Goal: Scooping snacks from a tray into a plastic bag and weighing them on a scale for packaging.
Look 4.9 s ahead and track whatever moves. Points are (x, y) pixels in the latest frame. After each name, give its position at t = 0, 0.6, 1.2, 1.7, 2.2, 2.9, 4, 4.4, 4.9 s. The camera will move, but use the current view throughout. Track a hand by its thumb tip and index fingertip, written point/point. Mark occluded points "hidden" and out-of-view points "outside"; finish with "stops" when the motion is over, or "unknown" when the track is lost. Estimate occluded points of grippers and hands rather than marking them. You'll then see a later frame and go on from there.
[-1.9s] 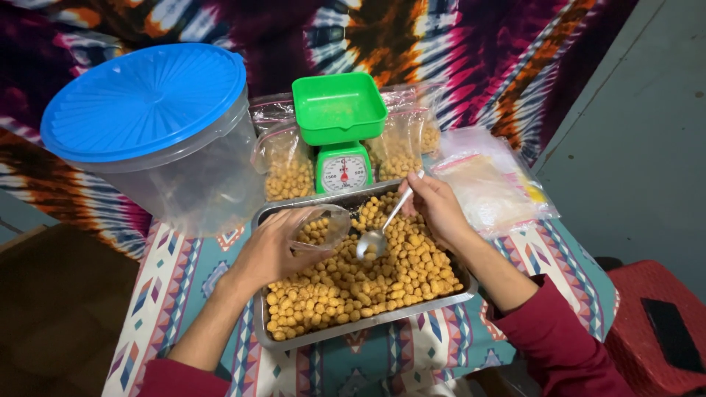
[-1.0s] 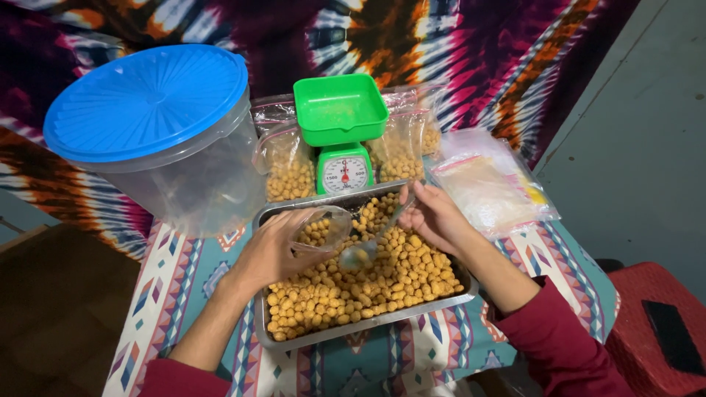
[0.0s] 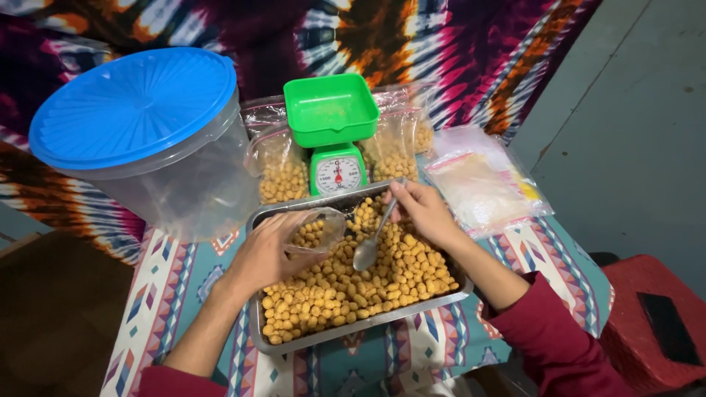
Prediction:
metal spoon: (378, 230) (379, 233) (381, 235) (389, 234) (373, 226) (384, 224) (394, 222) (375, 225) (371, 215)
right hand: (392, 185)/(386, 206) (383, 197)/(383, 215) (390, 185)/(385, 208) (399, 178)/(391, 196) (410, 173)/(395, 192) (392, 185)/(390, 206) (417, 165)/(404, 182) (416, 169)/(400, 190) (387, 198)/(381, 201)

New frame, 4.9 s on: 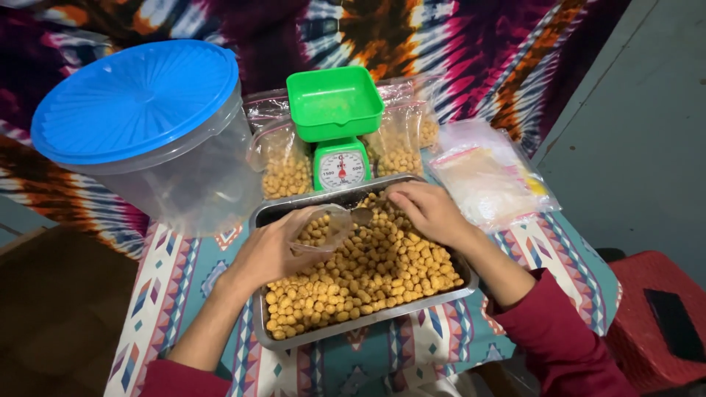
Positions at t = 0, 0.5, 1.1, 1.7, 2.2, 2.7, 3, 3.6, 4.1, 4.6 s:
metal spoon: (375, 210) (380, 202) (388, 204) (393, 206) (390, 221) (393, 218) (385, 224) (380, 231) (393, 228) (386, 228)
right hand: (392, 192)/(386, 195) (399, 186)/(392, 190) (407, 182)/(399, 188) (409, 177)/(403, 189) (403, 177)/(398, 200) (409, 165)/(400, 190) (396, 181)/(395, 208) (391, 182)/(390, 210) (407, 171)/(397, 192) (394, 186)/(391, 209)

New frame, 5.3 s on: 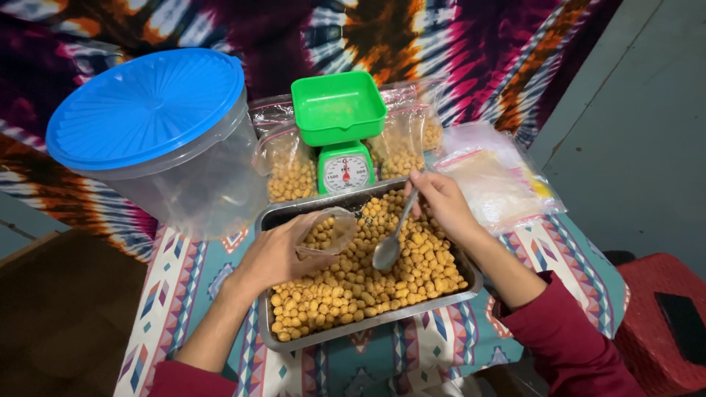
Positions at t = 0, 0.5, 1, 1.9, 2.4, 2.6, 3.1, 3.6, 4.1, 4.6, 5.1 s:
metal spoon: (399, 227) (389, 228) (398, 222) (407, 198) (384, 209) (384, 212) (400, 207) (395, 227) (402, 221) (395, 220) (402, 215)
right hand: (413, 168)/(405, 192) (394, 192)/(394, 214) (415, 168)/(405, 190) (441, 153)/(424, 167) (403, 182)/(391, 191) (405, 181)/(396, 196) (423, 163)/(409, 182) (398, 180)/(402, 211) (415, 167)/(407, 191) (410, 175)/(403, 199) (427, 163)/(414, 180)

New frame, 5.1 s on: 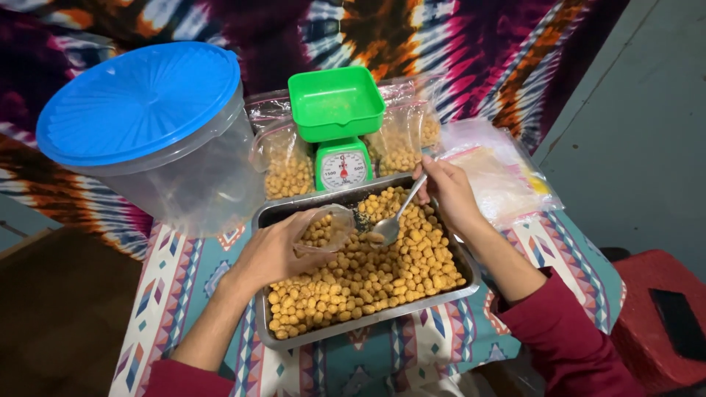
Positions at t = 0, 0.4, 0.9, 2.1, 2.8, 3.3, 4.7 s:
metal spoon: (400, 212) (402, 217) (394, 209) (381, 203) (385, 210) (386, 215) (396, 218)
right hand: (425, 159)/(412, 176) (423, 160)/(410, 179) (434, 156)/(421, 179) (405, 178)/(394, 188) (410, 168)/(398, 187) (401, 175)/(394, 197) (429, 162)/(415, 180)

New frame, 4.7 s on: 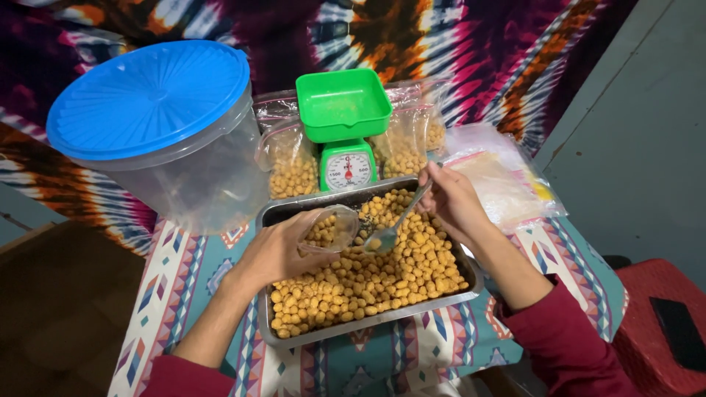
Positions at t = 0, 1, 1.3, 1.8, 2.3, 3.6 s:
metal spoon: (400, 221) (383, 213) (388, 214) (386, 218) (387, 217) (425, 196)
right hand: (434, 165)/(419, 183) (402, 180)/(394, 200) (413, 170)/(404, 190) (425, 171)/(410, 190) (400, 194)/(399, 201) (454, 145)/(441, 165)

